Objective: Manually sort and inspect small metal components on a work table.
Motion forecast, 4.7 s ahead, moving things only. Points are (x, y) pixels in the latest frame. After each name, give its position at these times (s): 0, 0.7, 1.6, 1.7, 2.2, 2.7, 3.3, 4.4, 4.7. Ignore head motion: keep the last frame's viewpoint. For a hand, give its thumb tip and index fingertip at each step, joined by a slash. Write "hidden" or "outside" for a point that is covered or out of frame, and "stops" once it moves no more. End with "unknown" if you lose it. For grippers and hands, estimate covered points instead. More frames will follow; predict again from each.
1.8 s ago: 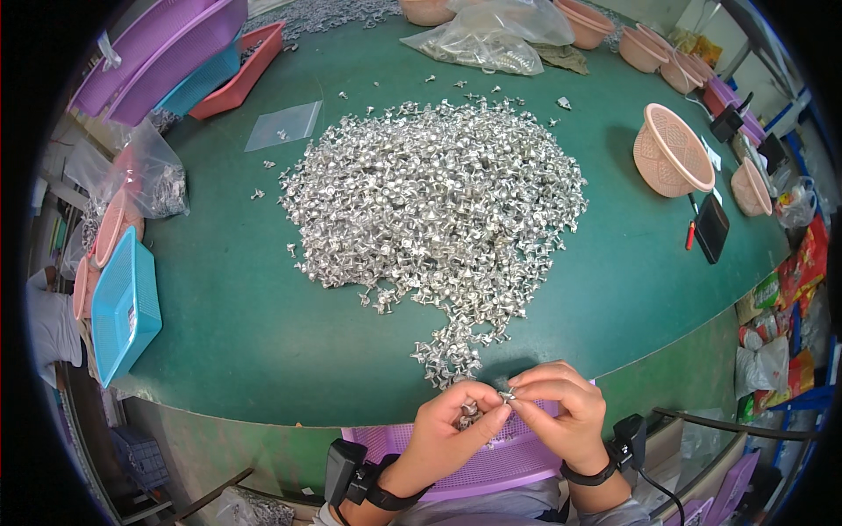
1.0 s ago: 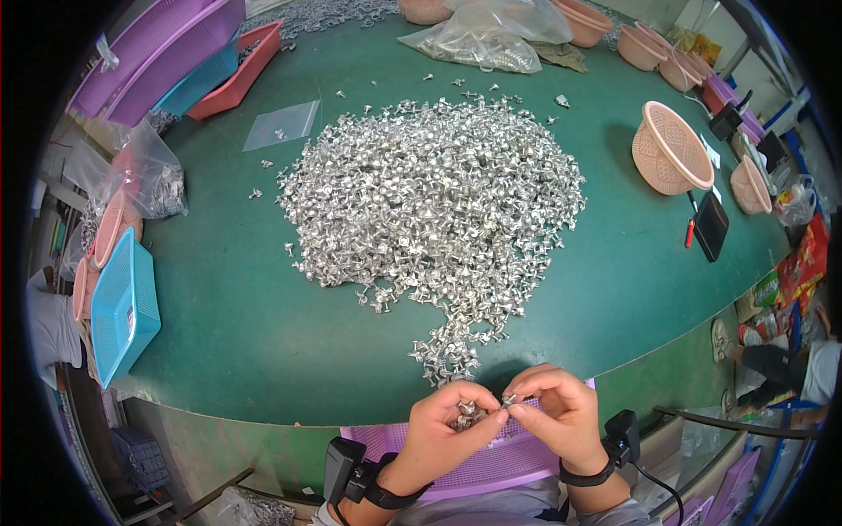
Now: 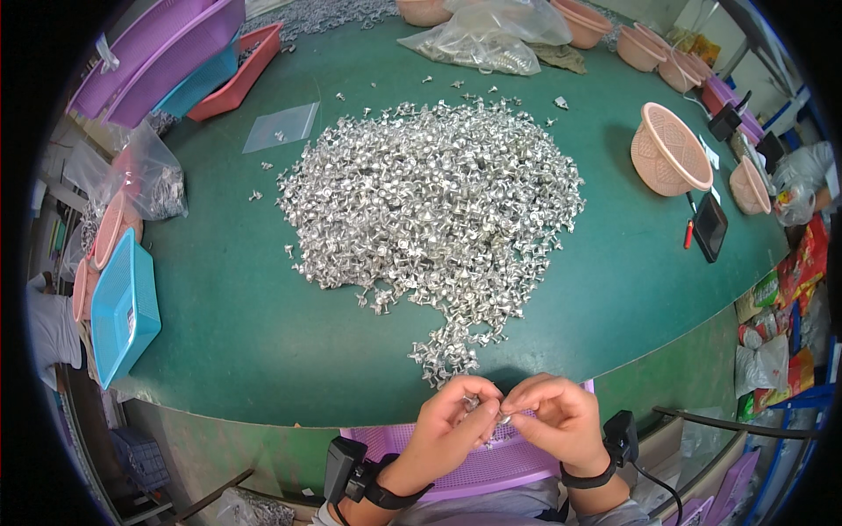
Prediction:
handful of small metal parts: (470, 406) hidden (466, 413) (465, 414) (464, 421) (465, 419) (481, 428) (461, 417) (461, 417)
small silver metal part: hidden (495, 354) (507, 411) (509, 411) (512, 414) (512, 412) hidden hidden hidden
left hand: (492, 406)/(495, 399) (466, 395)/(466, 394) (494, 416)/(496, 402) (494, 417)/(498, 401) (500, 423)/(501, 403) (500, 417)/(498, 404) (483, 397)/(497, 411) (497, 414)/(497, 399) (497, 411)/(493, 402)
right hand: (514, 424)/(517, 404) (510, 369)/(513, 360) (518, 426)/(520, 412) (519, 429)/(521, 414) (521, 429)/(525, 412) (529, 421)/(516, 412) (513, 401)/(519, 398) (518, 421)/(519, 410) (521, 420)/(517, 412)

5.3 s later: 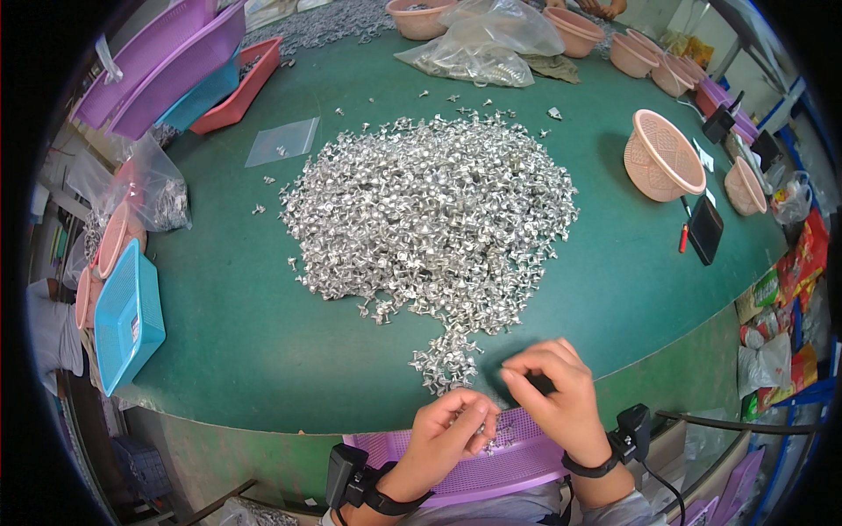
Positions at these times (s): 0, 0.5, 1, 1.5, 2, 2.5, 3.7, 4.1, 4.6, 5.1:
handful of small metal parts: (476, 426) (443, 409) (452, 418) (455, 418) (472, 425) (436, 419) (453, 429) (454, 425) hidden hidden
small silver metal part: hidden (496, 385) (499, 409) (502, 415) (479, 421) hidden hidden hidden hidden hidden
small silver metal part: hidden hidden hidden hidden hidden (485, 374) (502, 419) (499, 412) hidden hidden
small silver metal part: hidden hidden hidden hidden hidden (490, 365) (490, 365) (490, 365) (490, 365) (500, 386)
left hand: (481, 402)/(493, 409) (469, 396)/(473, 384) (486, 409)/(490, 401) (487, 408)/(488, 402) (469, 394)/(484, 402) (466, 408)/(456, 411) (484, 420)/(490, 423) (482, 407)/(490, 424) (516, 450)/(524, 441) (492, 431)/(491, 412)
right hand: (511, 378)/(515, 367) (509, 396)/(513, 382) (510, 418)/(509, 410) (516, 403)/(504, 418) (495, 428)/(501, 421) (500, 383)/(503, 377) (518, 421)/(506, 404) (516, 410)/(504, 402) (509, 371)/(503, 357) (511, 390)/(512, 380)

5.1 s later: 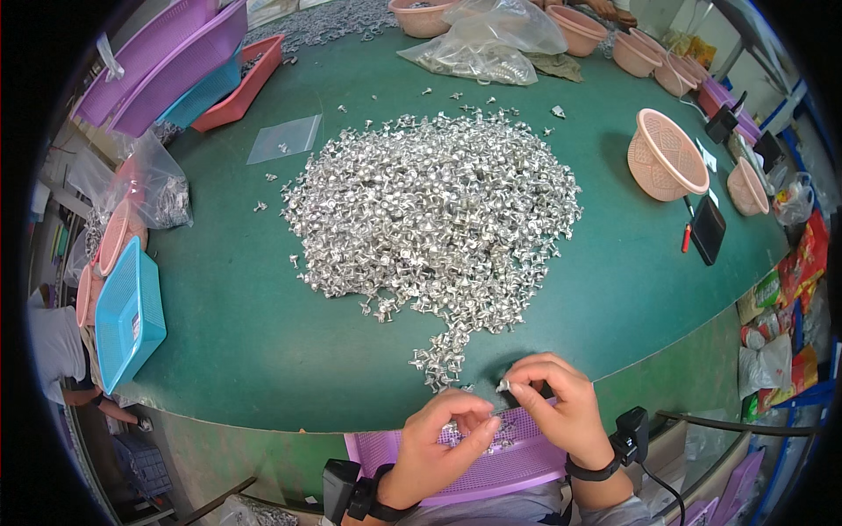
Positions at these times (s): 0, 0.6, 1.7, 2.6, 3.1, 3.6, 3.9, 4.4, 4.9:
small silver metal part: (504, 385) (504, 412) (504, 417) hidden hidden hidden hidden hidden hidden
small silver metal part: hidden hidden hidden (480, 411) (493, 420) (494, 423) (491, 420) hidden hidden
small silver metal part: hidden hidden hidden (468, 388) (468, 388) (468, 388) (468, 388) (475, 394) (483, 400)
left hand: (495, 431)/(494, 411) (496, 427)/(497, 402) (488, 416)/(499, 400) (441, 398)/(449, 397) (480, 416)/(483, 411) (480, 415)/(485, 409) (475, 410)/(486, 405) (454, 396)/(469, 396) (460, 400)/(465, 393)

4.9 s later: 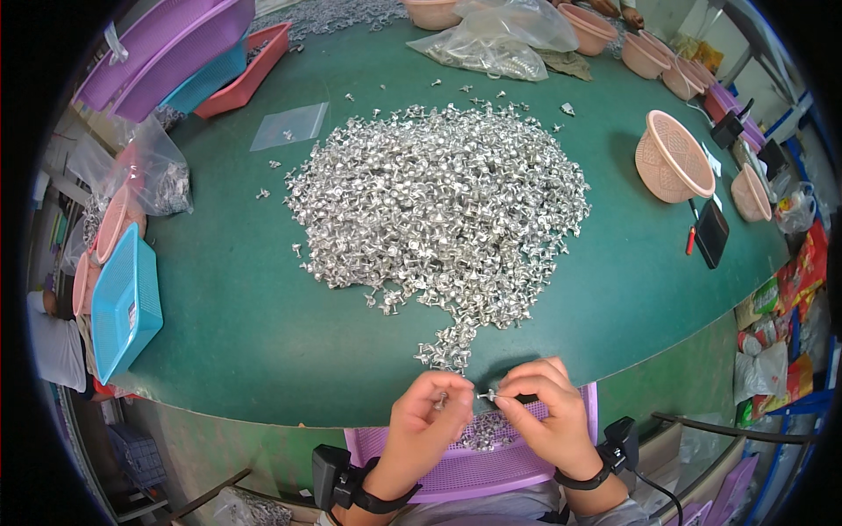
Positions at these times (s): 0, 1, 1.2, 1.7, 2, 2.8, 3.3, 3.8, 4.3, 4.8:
small silver metal part: (488, 396) (505, 423) (506, 418) hidden hidden hidden hidden hidden hidden hidden
handful of small metal parts: hidden hidden hidden hidden (436, 364) (464, 357) (471, 413) (471, 415) (488, 425) (471, 399)
small silver metal part: hidden hidden hidden hidden hidden (522, 365) (523, 400) (524, 401) hidden hidden
left hand: (464, 395)/(469, 389) (490, 420)/(491, 415) (487, 412)/(492, 407) (464, 413)/(467, 424) (444, 376)/(431, 376) (479, 360)/(464, 350) (510, 404)/(509, 388) (511, 408)/(513, 394) (496, 387)/(513, 415) (502, 393)/(504, 390)
right hand: (499, 403)/(505, 394) (517, 428)/(518, 415) (518, 425)/(519, 413) (472, 385)/(472, 363) (506, 376)/(506, 363) (540, 372)/(545, 362) (536, 408)/(534, 393) (539, 406)/(526, 402) (526, 411)/(525, 401) (538, 379)/(545, 368)

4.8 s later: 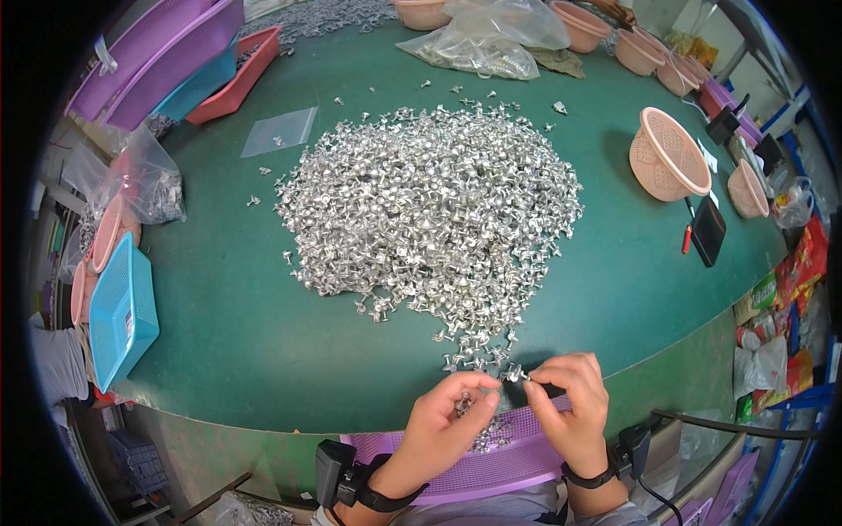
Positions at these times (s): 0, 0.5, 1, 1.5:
small silver metal part: (514, 375) (518, 406) (513, 416) (510, 419)
right hand: (531, 384)/(538, 374) (524, 417)/(537, 404) (525, 427)/(530, 410) (516, 433)/(531, 413)

